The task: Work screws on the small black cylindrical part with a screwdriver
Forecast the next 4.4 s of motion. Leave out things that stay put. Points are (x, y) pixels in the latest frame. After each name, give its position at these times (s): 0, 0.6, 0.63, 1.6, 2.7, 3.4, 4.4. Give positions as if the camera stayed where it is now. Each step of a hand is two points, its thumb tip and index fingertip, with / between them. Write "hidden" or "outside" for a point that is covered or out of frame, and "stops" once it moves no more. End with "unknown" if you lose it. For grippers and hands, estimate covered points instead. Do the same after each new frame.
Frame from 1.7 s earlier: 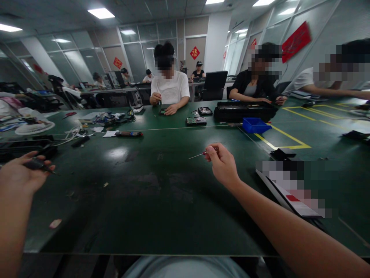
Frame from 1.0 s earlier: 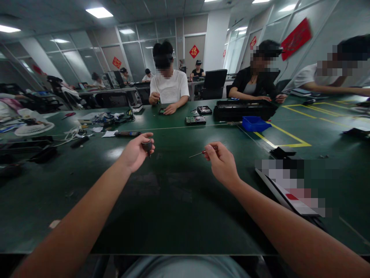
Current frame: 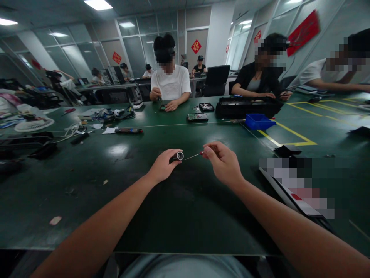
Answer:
right hand: (205, 148)/(203, 149) (202, 150)/(200, 150) (202, 150)/(200, 150) (198, 151)/(211, 164) (202, 152)/(200, 151) (204, 149)/(202, 145) (209, 143)/(205, 150)

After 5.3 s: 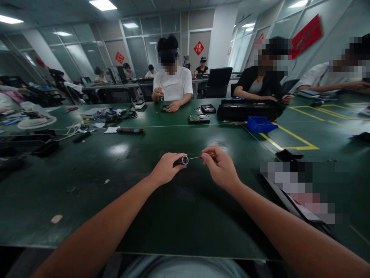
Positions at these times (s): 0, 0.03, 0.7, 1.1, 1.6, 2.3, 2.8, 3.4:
small red-handled screwdriver: (201, 157) (201, 157) (201, 159) (202, 154) (204, 155) (209, 147) stops
small black cylindrical part: (182, 161) (182, 161) (182, 161) (182, 159) (181, 159) (179, 155) (193, 162) (166, 149)
left hand: (185, 166)/(187, 156) (186, 166)/(188, 156) (185, 166)/(188, 156) (185, 164)/(188, 153) (183, 163)/(186, 154) (188, 155)/(185, 155) (197, 167)/(197, 164) (176, 150)/(175, 149)
right hand: (203, 154)/(202, 154) (203, 154)/(201, 154) (205, 153)/(199, 152) (208, 148)/(204, 151) (213, 145)/(208, 150) (216, 145)/(212, 144) stops

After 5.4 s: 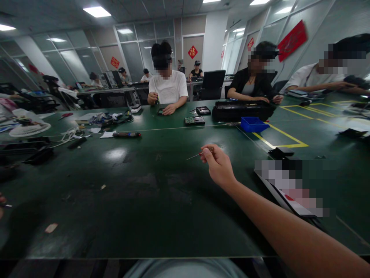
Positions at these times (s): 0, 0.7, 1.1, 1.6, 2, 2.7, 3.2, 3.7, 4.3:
small black cylindrical part: hidden (68, 159) (140, 151) (186, 169) (182, 167) (179, 161) stops
right hand: (204, 149)/(201, 151) (203, 150)/(200, 152) (204, 149)/(201, 151) (204, 149)/(202, 149) (206, 150)/(205, 153) (201, 153)/(199, 152) (198, 153)/(206, 163) (197, 156)/(200, 160) (204, 150)/(196, 153)

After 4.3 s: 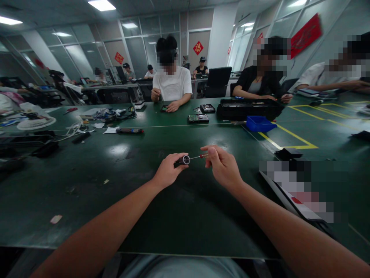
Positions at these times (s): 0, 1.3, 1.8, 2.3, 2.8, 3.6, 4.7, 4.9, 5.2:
left hand: (187, 166)/(188, 154) (186, 165)/(188, 153) (185, 164)/(188, 153) (185, 165)/(188, 154) (184, 164)/(186, 153) (184, 166)/(186, 155) (189, 170)/(188, 165) (189, 172)/(189, 165) (190, 172)/(188, 170)
right hand: (209, 148)/(200, 151) (208, 147)/(204, 150) (213, 144)/(209, 149) (203, 151)/(201, 153) (205, 150)/(203, 152) (208, 149)/(206, 152) (205, 151)/(204, 153) stops

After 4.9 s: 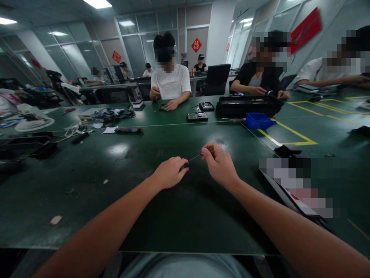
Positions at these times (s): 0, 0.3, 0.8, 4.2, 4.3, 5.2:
small black cylindrical part: (184, 166) (183, 166) (144, 144) hidden hidden hidden
left hand: (188, 170)/(189, 164) (189, 170)/(188, 168) (148, 136)/(148, 133) unknown

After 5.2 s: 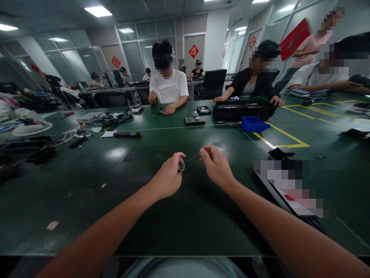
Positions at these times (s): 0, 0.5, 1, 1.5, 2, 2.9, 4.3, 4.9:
left hand: (179, 172)/(185, 157) (184, 172)/(189, 165) (183, 168)/(184, 157) stops
right hand: (202, 150)/(200, 154) (210, 147)/(207, 149) (202, 153)/(199, 151) (197, 154)/(201, 160) (194, 158)/(201, 163) (201, 156)/(194, 153) (202, 149)/(200, 153) (196, 158)/(196, 158)

